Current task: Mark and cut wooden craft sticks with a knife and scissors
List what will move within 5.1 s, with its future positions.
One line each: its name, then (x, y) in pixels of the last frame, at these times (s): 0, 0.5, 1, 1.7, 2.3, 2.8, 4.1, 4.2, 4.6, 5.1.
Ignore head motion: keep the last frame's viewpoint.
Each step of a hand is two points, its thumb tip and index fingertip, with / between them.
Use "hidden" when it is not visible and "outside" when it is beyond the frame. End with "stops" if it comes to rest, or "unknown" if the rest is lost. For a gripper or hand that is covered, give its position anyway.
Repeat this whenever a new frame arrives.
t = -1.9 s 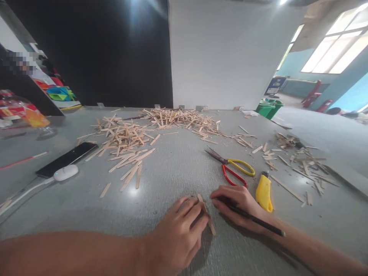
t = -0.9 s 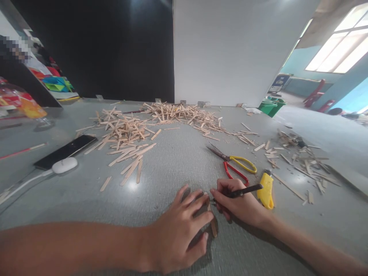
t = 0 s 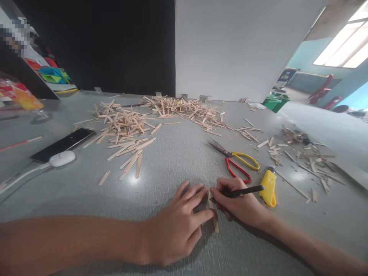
left hand: (200, 224)/(215, 219) (206, 230)/(215, 224) (206, 226)/(216, 222) (205, 225)/(217, 220) (205, 225)/(218, 220) (200, 220)/(215, 216) (200, 227)/(213, 221) stops

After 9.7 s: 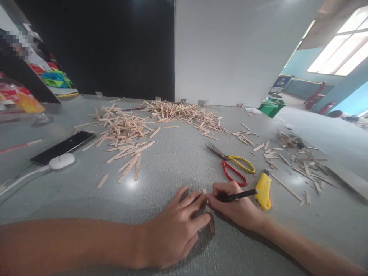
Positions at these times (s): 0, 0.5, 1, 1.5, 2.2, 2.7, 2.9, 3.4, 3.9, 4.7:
black pen: (233, 197) (232, 197) (232, 197) (232, 197) (233, 197) (234, 197) (234, 197) (240, 187) (243, 186) (242, 182)
left hand: (198, 230)/(210, 223) (198, 231)/(209, 224) (198, 231)/(209, 224) (197, 230)/(209, 223) (197, 230)/(209, 223) (196, 231)/(210, 225) (197, 230)/(209, 224) (198, 234)/(212, 226) (184, 206)/(199, 190) (193, 219)/(208, 223)
right hand: (206, 196)/(222, 205) (207, 198)/(223, 207) (207, 197)/(224, 205) (207, 197)/(224, 207) (209, 198)/(224, 208) (209, 198)/(225, 206) (209, 198)/(225, 206) (210, 186)/(224, 198) (210, 184)/(222, 195) (211, 181)/(210, 187)

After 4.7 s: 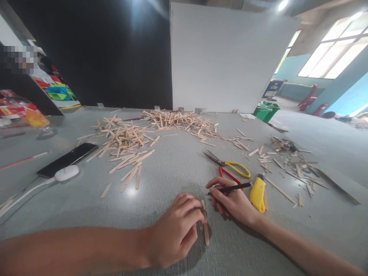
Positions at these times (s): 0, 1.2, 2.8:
black pen: (229, 189) (195, 190) (195, 190)
right hand: (208, 187)/(208, 193) (216, 180)/(210, 191) (242, 153)/(191, 166)

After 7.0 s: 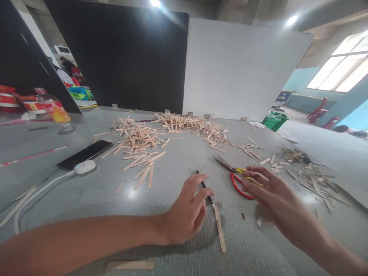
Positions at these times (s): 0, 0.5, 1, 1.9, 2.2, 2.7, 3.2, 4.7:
wooden craft stick: (220, 228) (220, 228) (220, 228) (220, 230) (220, 231) (221, 222) (227, 222) (228, 223)
yellow utility knife: (275, 203) (275, 203) (275, 203) (275, 203) (273, 205) (318, 222) (281, 226) (276, 229)
left hand: (201, 204)/(214, 198) (202, 205)/(216, 202) (204, 208)/(219, 204) (208, 214)/(222, 219) (207, 218)/(221, 227) (210, 226)/(225, 226) (214, 236)/(229, 224) (219, 240)/(232, 228)
right hand: (243, 178)/(244, 171) (248, 195)/(248, 182) (241, 214)/(241, 198) (287, 190)/(267, 186) (276, 191)/(266, 190) (259, 189)/(259, 192) (235, 209)/(232, 207) (233, 211)/(231, 216)

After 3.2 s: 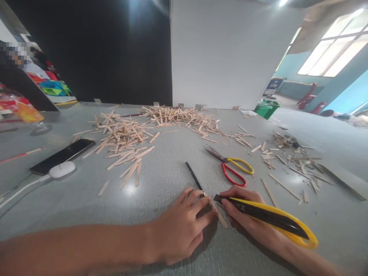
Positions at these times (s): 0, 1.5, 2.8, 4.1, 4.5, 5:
yellow utility knife: (267, 217) (261, 219) (266, 233) (274, 243) (268, 235) (268, 236)
left hand: (204, 229)/(219, 215) (208, 233)/(222, 219) (212, 243)/(227, 229) (209, 243)/(227, 228) stops
right hand: (223, 200)/(222, 198) (222, 202)/(221, 208) (222, 208)/(219, 213) (225, 212)/(228, 223) (223, 206)/(221, 213) (222, 208)/(220, 212)

